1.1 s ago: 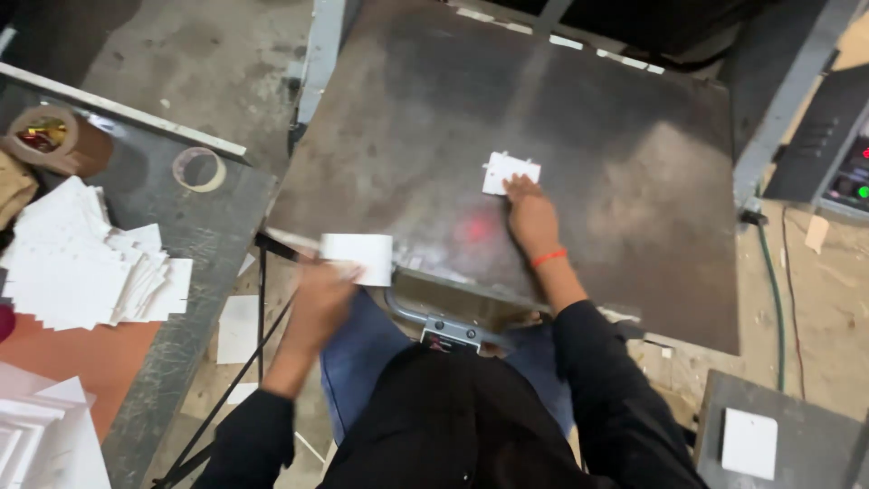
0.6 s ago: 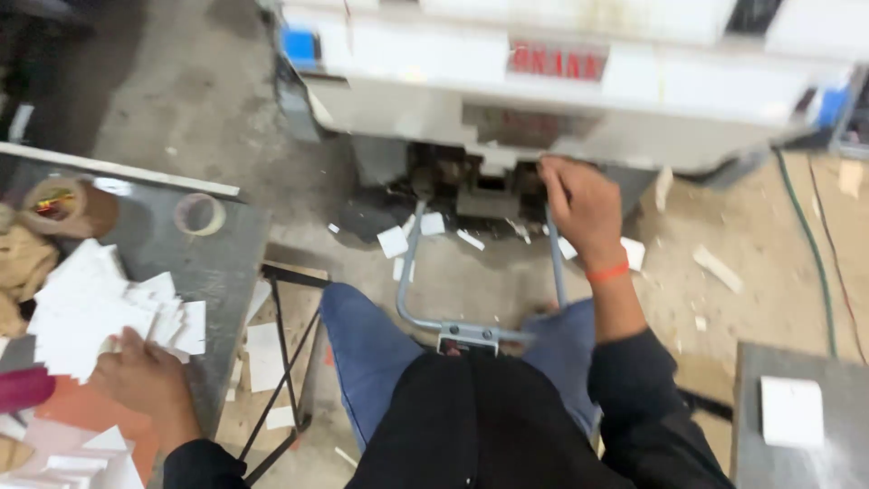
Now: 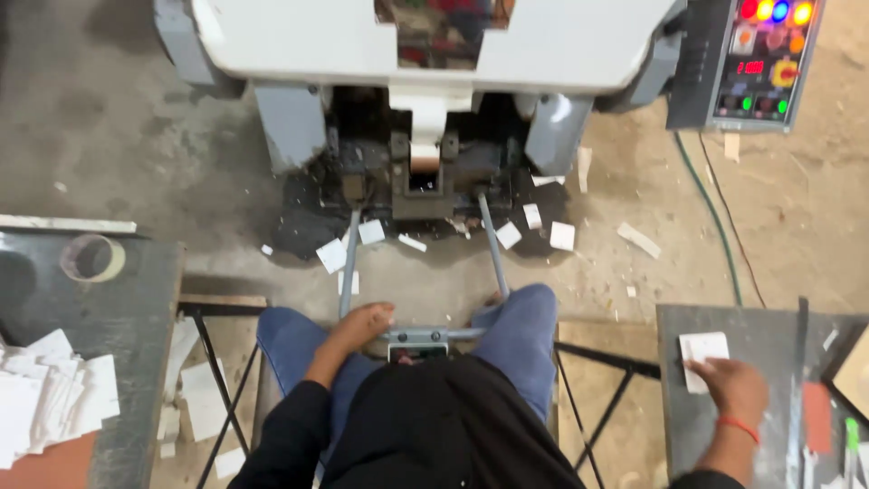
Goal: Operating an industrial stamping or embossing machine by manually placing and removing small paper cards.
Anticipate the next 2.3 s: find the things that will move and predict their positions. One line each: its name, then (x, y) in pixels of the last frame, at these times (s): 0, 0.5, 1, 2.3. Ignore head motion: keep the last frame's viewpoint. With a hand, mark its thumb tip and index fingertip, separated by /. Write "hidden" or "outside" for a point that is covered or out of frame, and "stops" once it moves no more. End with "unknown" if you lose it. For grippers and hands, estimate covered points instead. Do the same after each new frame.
white paper card: (705, 360) (712, 355) (512, 195) hidden
left hand: (389, 321)/(390, 308) (383, 302)/(387, 296) (440, 208)/(440, 188) (238, 347)/(237, 344)
right hand: (689, 359)/(712, 359) (702, 359)/(707, 360) (552, 224)/(546, 194) (666, 339)/(688, 356)

